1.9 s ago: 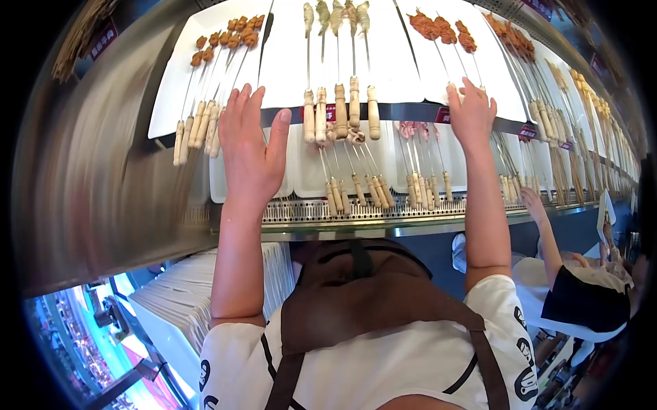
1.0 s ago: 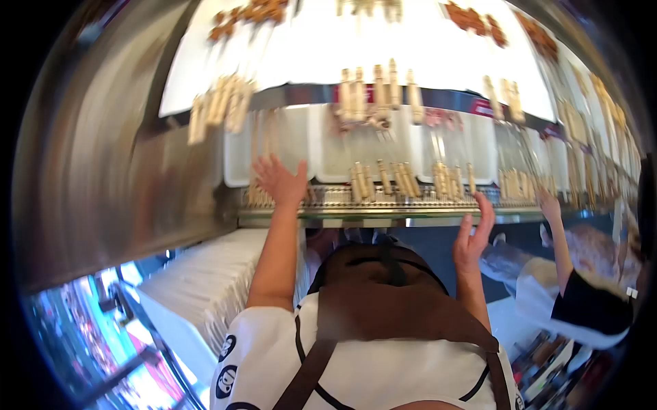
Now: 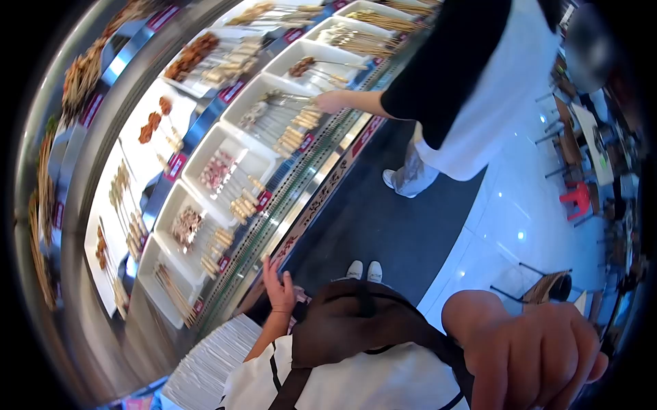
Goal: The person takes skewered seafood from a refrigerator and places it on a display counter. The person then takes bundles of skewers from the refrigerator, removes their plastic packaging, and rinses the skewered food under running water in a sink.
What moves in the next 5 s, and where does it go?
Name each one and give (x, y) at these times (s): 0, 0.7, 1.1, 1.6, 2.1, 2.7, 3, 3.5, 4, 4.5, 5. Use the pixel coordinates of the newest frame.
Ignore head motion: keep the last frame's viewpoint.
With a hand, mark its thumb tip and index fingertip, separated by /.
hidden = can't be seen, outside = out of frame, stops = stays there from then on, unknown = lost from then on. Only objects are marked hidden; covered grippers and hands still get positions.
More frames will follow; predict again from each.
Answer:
left hand: (285, 274)/(277, 261) (413, 247)/(408, 243) (479, 240)/(472, 236) (526, 156)/(519, 154) (537, 114)/(533, 115) (521, 77)/(517, 77) (533, 41)/(530, 42) (516, 32)/(514, 33) (520, 9)/(519, 9) (512, 12)/(511, 12) (511, 3)/(511, 4)

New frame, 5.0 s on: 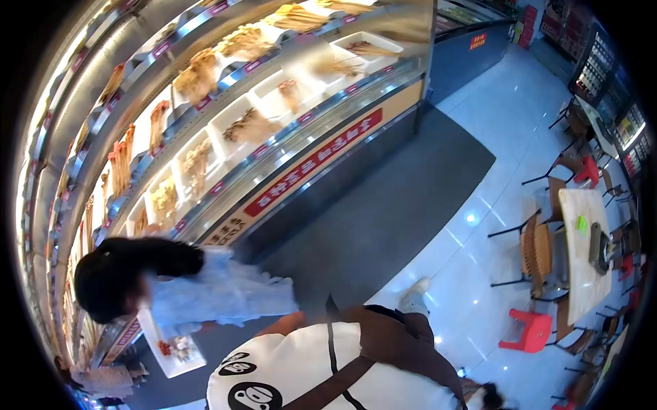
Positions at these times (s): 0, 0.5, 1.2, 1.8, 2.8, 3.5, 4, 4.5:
left hand: (310, 319)/(310, 317) (406, 223)/(404, 223) (511, 88)/(507, 89) (531, 58)/(530, 59) (542, 43)/(541, 44) (543, 43)/(541, 43) (563, 29)/(563, 28) (546, 22)/(545, 20)
right hand: (429, 353)/(429, 355) (533, 173)/(532, 176) (558, 134)/(557, 140) (567, 117)/(567, 120) (569, 83)/(570, 85) (569, 52)/(568, 52) (566, 30)/(565, 29) (580, 38)/(581, 39)

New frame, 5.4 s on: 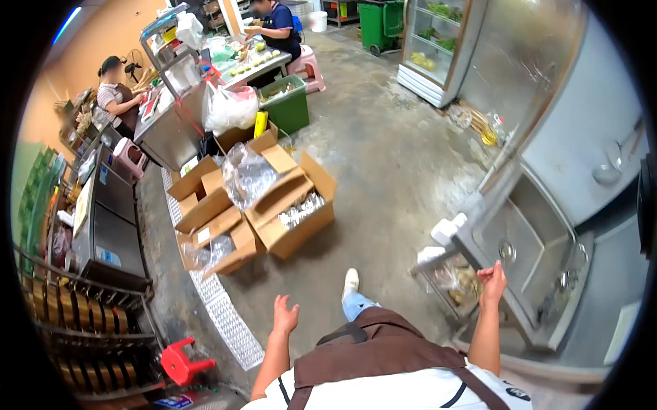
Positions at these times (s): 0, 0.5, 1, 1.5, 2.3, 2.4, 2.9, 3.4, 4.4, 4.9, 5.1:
left hand: (295, 310)/(284, 300) (281, 237)/(277, 240) (333, 73)/(331, 75) (337, 58)/(335, 62) (319, 21)/(318, 24) (313, 22)/(312, 25) (289, 15)/(288, 17) (277, 14)/(277, 16) (252, 11)/(251, 13) (257, 7)/(257, 8) (268, 2)/(268, 2)
right hand: (498, 260)/(489, 270) (386, 89)/(385, 100) (421, 117)/(423, 120) (390, 47)/(392, 50) (363, 29)/(365, 31) (349, 20)/(351, 21) (319, 11)/(320, 12) (302, 10)/(303, 11) outside/(271, 1) outside outside

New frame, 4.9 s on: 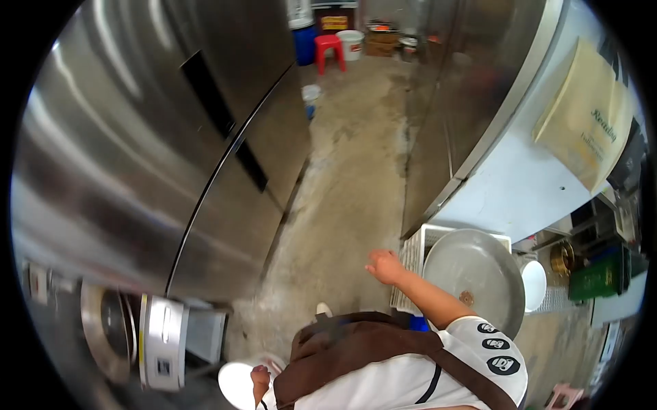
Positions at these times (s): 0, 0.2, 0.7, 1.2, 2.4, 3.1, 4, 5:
stainless steel refrigerator door: (491, 72) (491, 72) (494, 33) (467, 22) outside stops
left hand: (266, 368)/(266, 366) (254, 287)/(252, 284) (332, 128)/(331, 129) (369, 78)/(371, 80) (426, 50)/(433, 51) (495, 15)/(499, 5) (535, 19)/(536, 14) (535, 22)/(541, 14)
right hand: (368, 265)/(372, 258) (394, 188)/(401, 184) (437, 67)/(440, 64) (433, 65)/(436, 66) (454, 41)/(466, 39) (504, 8)/outside (543, 18)/outside (543, 15)/outside

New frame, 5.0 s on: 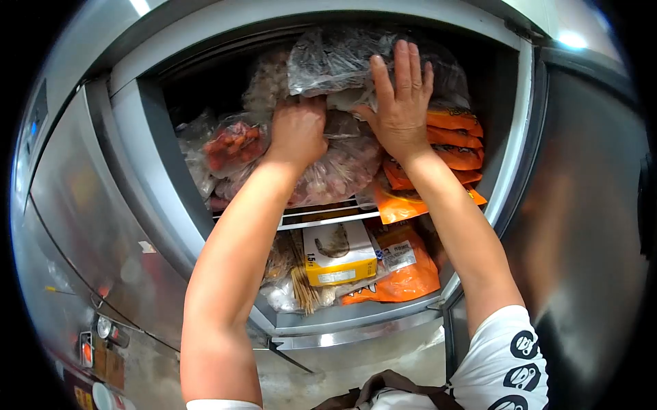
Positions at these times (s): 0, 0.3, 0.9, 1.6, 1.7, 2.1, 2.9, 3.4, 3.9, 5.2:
bundle of pale meat skewers: (334, 121) (335, 126) (309, 185) (200, 295) (192, 311) (218, 374) (239, 381) (242, 393) (191, 395) (252, 364)
bundle of red meat skewers: (235, 145) (235, 145) (235, 145) (235, 145) (235, 145) (235, 145) (227, 147) (211, 176) (356, 234) (338, 370)
clear knotted plastic bag: (235, 138) (235, 138) (235, 138) (235, 138) (235, 138) (235, 138) (222, 144) (202, 162) (416, 266) (341, 365)
plastic bag of dark frozen food: (347, 60) (346, 60) (344, 60) (327, 61) (279, 71) (279, 71) (279, 71) (279, 71) (279, 71) hidden
left hand: (318, 134)/(315, 104) (314, 138)/(313, 102) (290, 239)/(286, 195) (181, 378)/(146, 340) (162, 387)/(142, 348) (162, 400)/(160, 380) (188, 395)/(186, 381) (187, 396)/(179, 382) (122, 380)/(126, 363) (249, 401)/(242, 387)

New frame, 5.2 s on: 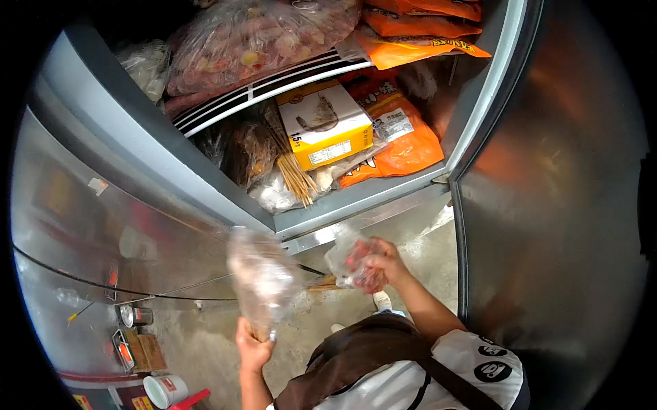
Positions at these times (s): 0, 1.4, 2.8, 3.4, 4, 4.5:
bundle of pale meat skewers: (262, 287) (315, 311) (217, 357) (291, 328) (437, 270) (501, 246)
bundle of red meat skewers: (354, 269) (344, 313) (235, 356) (312, 334) (462, 286) (519, 264)
clear knotted plastic bag: (356, 261) (359, 286) (222, 325) (328, 307) (500, 263) (546, 261)
left hand: (271, 332)/(259, 319) (321, 364)/(315, 341) (229, 398)/(232, 379) (283, 380)/(288, 355) (418, 318)/(424, 293) (477, 276)/(487, 257)
right hand: (370, 261)/(360, 242) (385, 262)/(383, 252) (231, 344)/(230, 331) (331, 330)/(332, 319) (495, 316)/(500, 302) (561, 266)/(564, 265)

